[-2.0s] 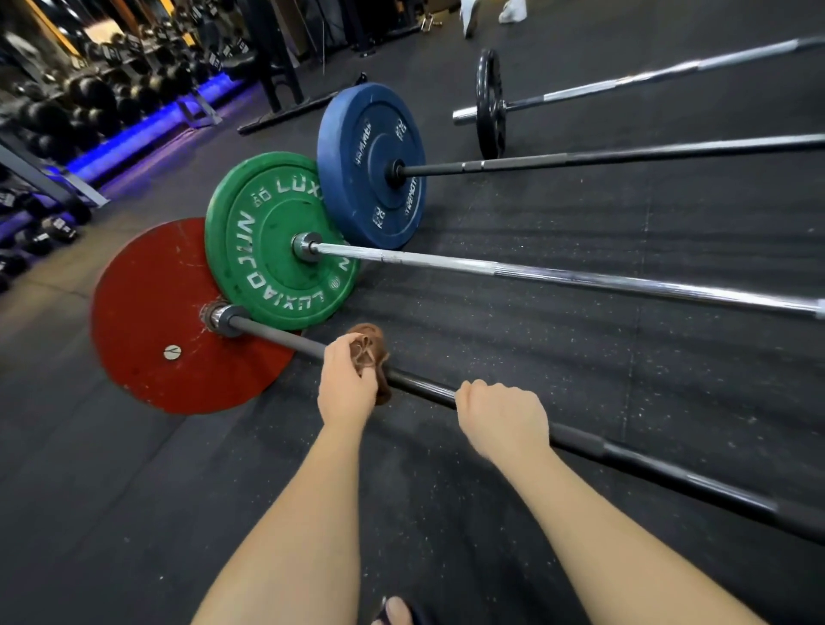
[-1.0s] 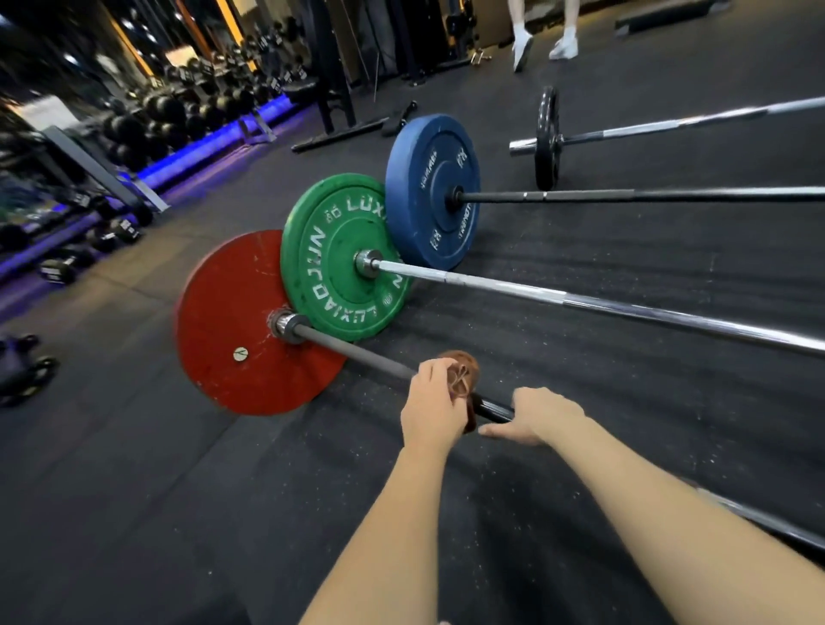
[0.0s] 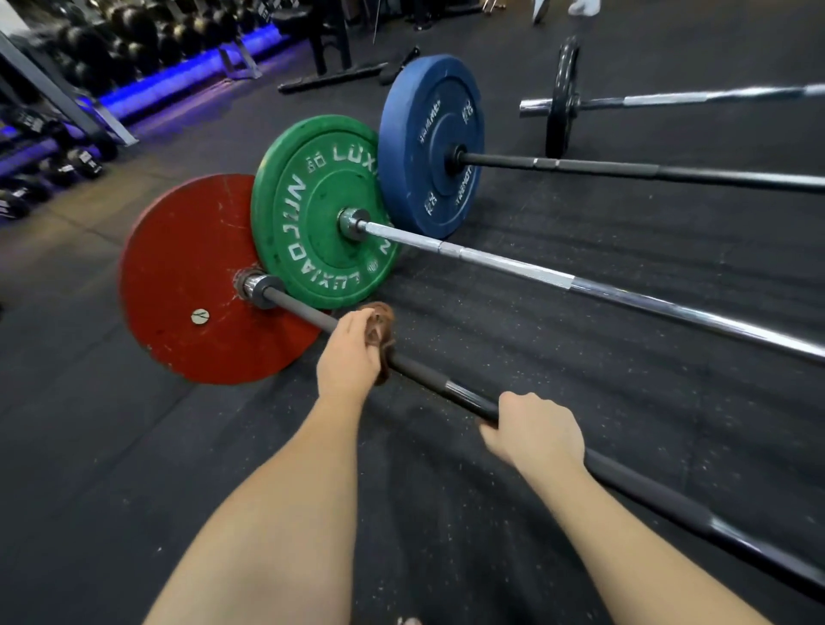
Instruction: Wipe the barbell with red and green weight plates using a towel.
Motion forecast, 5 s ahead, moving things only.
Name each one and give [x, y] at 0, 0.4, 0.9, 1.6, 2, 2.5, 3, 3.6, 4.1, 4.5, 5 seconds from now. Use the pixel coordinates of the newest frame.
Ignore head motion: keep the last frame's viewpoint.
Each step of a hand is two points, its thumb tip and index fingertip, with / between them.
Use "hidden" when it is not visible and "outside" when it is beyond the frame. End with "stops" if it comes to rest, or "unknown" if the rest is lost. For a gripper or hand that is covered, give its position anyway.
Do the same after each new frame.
brown towel: [379, 331] [369, 318] [372, 326] [358, 309] [309, 292] [335, 318] [294, 289] [294, 293] [311, 291] [330, 318] [296, 326]
left hand: [372, 339]/[373, 311] [363, 332]/[360, 305] [365, 336]/[365, 306] [355, 315]/[356, 290] [300, 299]/[300, 279] [330, 324]/[334, 302] [286, 299]/[286, 279] [285, 298]/[285, 278] [302, 300]/[297, 287] [303, 291]/[302, 303] [265, 321]/[291, 316]
right hand: [481, 415]/[507, 418] [470, 412]/[506, 415] [409, 382]/[423, 372] [404, 366]/[424, 367] [406, 368]/[425, 368] [407, 368]/[425, 368] stops

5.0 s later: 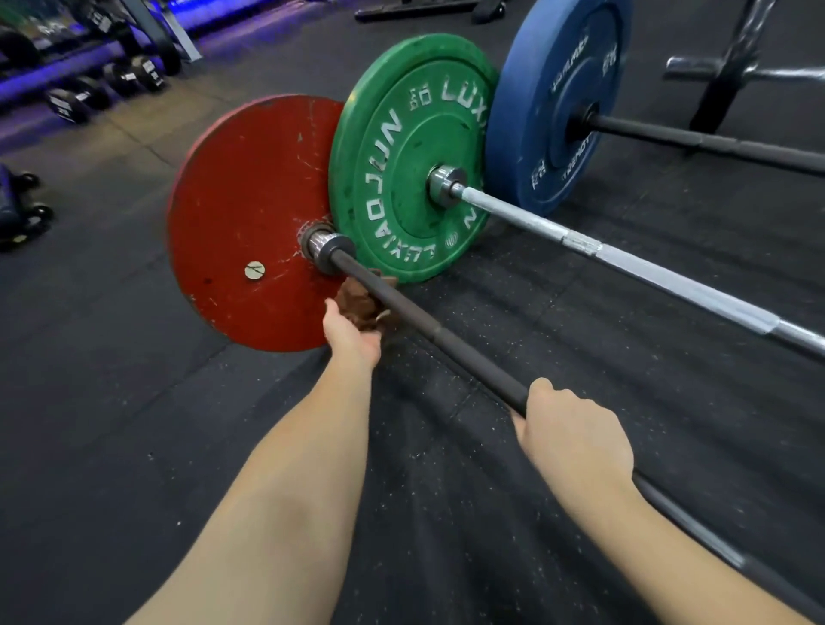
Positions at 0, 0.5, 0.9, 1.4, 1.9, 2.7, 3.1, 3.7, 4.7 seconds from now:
brown towel: [362, 304] [384, 287] [387, 298] [382, 306] [375, 297] [390, 316] [400, 317] [428, 336] [419, 355]
left hand: [327, 293]/[357, 289] [356, 243]/[369, 271] [379, 243]/[363, 276] [380, 256]/[352, 275] [366, 250]/[349, 273] [385, 257]/[358, 275] [395, 261]/[382, 280] [437, 282]/[430, 306] [394, 287]/[407, 321]
right hand: [513, 404]/[546, 415] [519, 405]/[545, 413] [523, 404]/[547, 413] [523, 406]/[544, 416] [516, 403]/[547, 411] [532, 406]/[549, 415] [525, 404]/[543, 412] [527, 402]/[545, 409] [520, 400]/[543, 406]

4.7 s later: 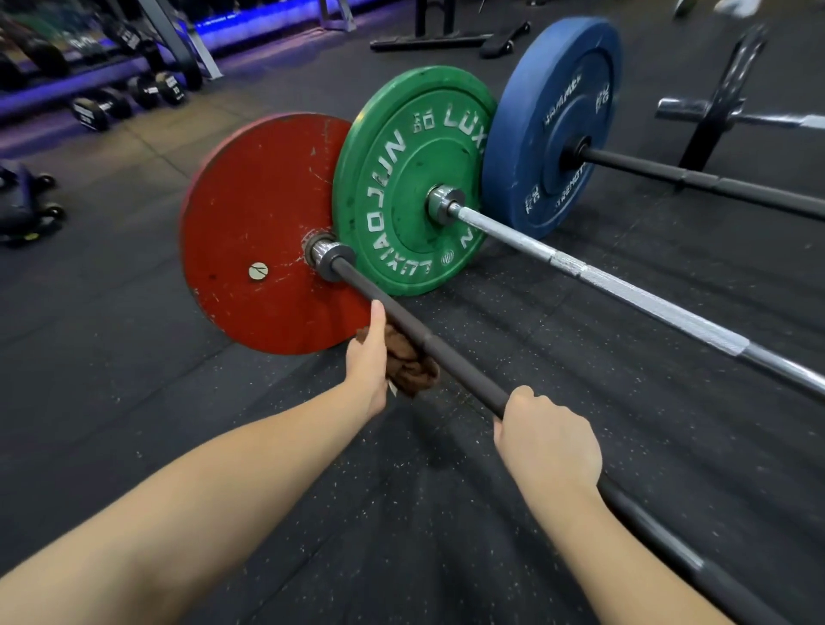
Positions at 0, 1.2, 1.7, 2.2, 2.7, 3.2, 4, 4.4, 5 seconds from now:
brown towel: [407, 362] [467, 417] [474, 424] [473, 393] [515, 414] [531, 431] [545, 455] [582, 477] [592, 505]
left hand: [386, 295]/[398, 330] [485, 351]/[437, 370] [491, 360]/[460, 376] [476, 344]/[454, 363] [498, 375]/[467, 389] [518, 385]/[481, 392] [580, 428]/[531, 440] [560, 420]/[523, 425] [573, 414]/[562, 448]
right hand: [500, 408]/[522, 415] [531, 493]/[567, 432] [656, 548]/[659, 538] [661, 546]/[670, 551] [659, 542]/[675, 548] [661, 540]/[672, 547] [652, 538]/[668, 541] [655, 534]/[669, 536] outside

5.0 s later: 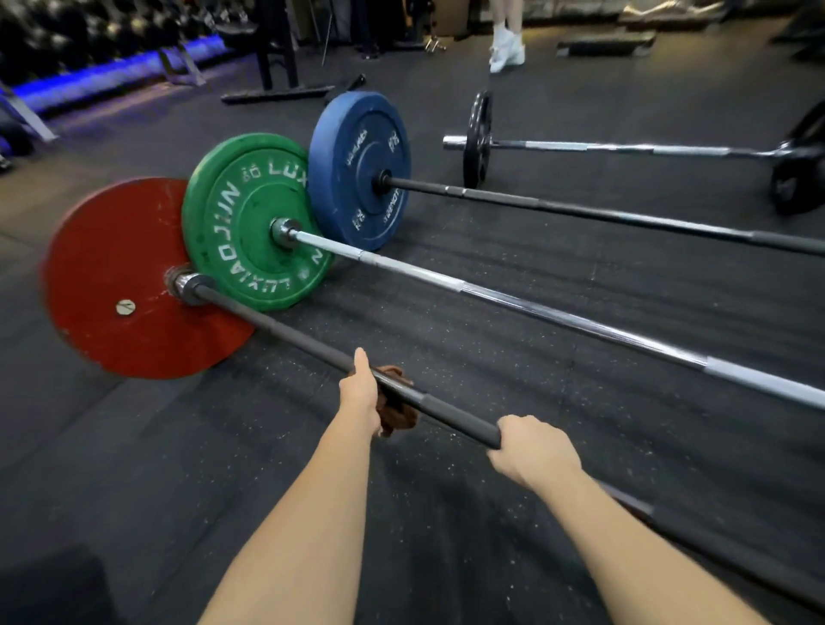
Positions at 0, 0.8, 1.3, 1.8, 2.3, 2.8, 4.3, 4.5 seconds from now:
brown towel: [394, 405] [436, 426] [464, 417] [473, 444] [469, 449] [501, 450] [574, 514] [574, 515]
left hand: [363, 347]/[379, 379] [441, 371]/[399, 395] [491, 399]/[444, 412] [476, 393]/[443, 408] [468, 395]/[443, 410] [494, 402]/[463, 415] [581, 454]/[542, 468] [584, 459]/[548, 475]
right hand: [489, 448]/[504, 445] [507, 444]/[507, 444] [508, 443]/[506, 445] [503, 442]/[504, 443] [506, 440]/[507, 442] [543, 478]/[561, 460] [632, 520]/[629, 549] [589, 483]/[549, 489]

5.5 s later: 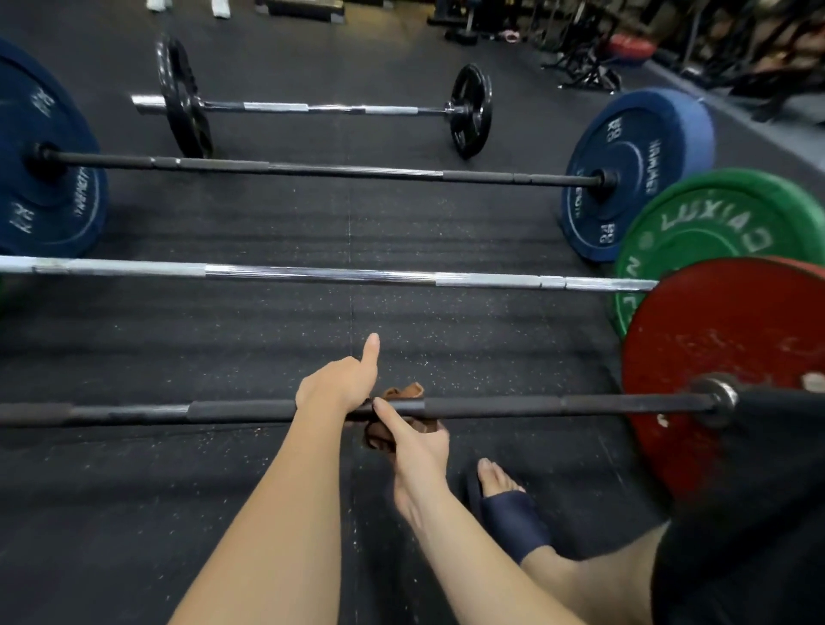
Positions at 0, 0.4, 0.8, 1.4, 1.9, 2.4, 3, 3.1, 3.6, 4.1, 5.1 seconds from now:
brown towel: [393, 419] [381, 425] [441, 418] [437, 419] [426, 420] [498, 416] [467, 421] [505, 418] [491, 420] [580, 420] [523, 417]
left hand: [376, 336]/[363, 394] [366, 344]/[361, 385] [363, 348]/[356, 383] [367, 351]/[355, 389] [371, 350]/[355, 386] [368, 354]/[356, 393] [375, 354]/[359, 395] [404, 348]/[385, 393] [471, 362]/[449, 412] [474, 368]/[447, 413] [471, 366]/[443, 393]
right hand: [371, 403]/[402, 404] [370, 403]/[374, 403] [422, 399]/[441, 401] [435, 389]/[454, 403] [413, 389]/[447, 400] [506, 378]/[510, 398] [463, 387]/[484, 402] [509, 386]/[525, 402] [495, 384]/[505, 403] [579, 385]/[590, 406] [521, 391]/[538, 400]

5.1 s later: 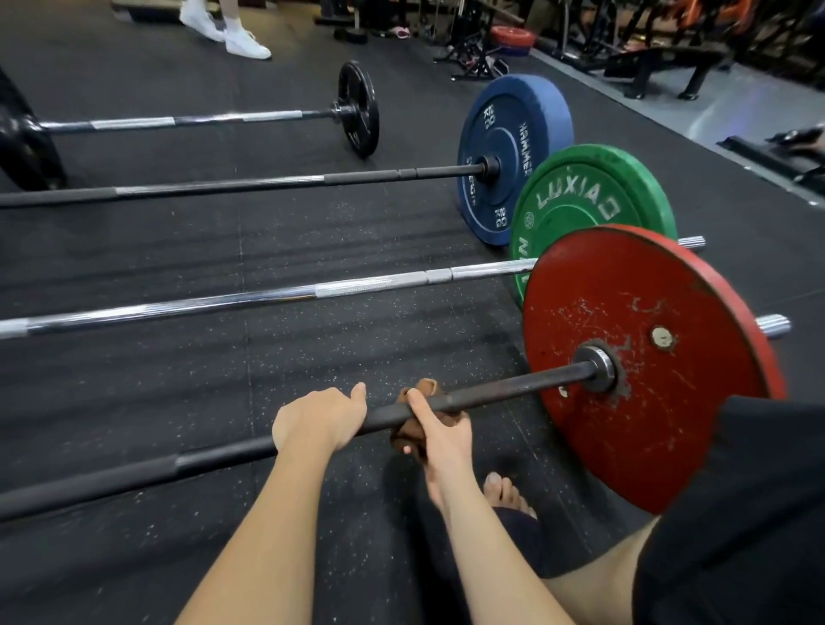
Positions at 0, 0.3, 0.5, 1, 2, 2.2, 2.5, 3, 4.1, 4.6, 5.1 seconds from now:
brown towel: [416, 423] [442, 422] [477, 410] [428, 427] [537, 406] [512, 415] [496, 410] [490, 411] [568, 397] [569, 401] [585, 384]
left hand: [354, 381]/[335, 413] [351, 383]/[335, 416] [350, 390]/[341, 421] [383, 381]/[367, 447] [381, 385]/[360, 416] [380, 385]/[364, 429] [376, 389]/[361, 419] [384, 389]/[363, 416] [448, 371]/[425, 406] [444, 372]/[428, 405] [435, 381]/[426, 410]
right hand: [406, 398]/[433, 401] [443, 376]/[465, 394] [487, 371]/[492, 395] [431, 378]/[439, 408] [534, 368]/[537, 378] [500, 381]/[503, 385] [502, 372]/[502, 387] [500, 375]/[496, 392] [571, 371]/[568, 379] [569, 376]/[573, 384] [591, 380]/[609, 379]

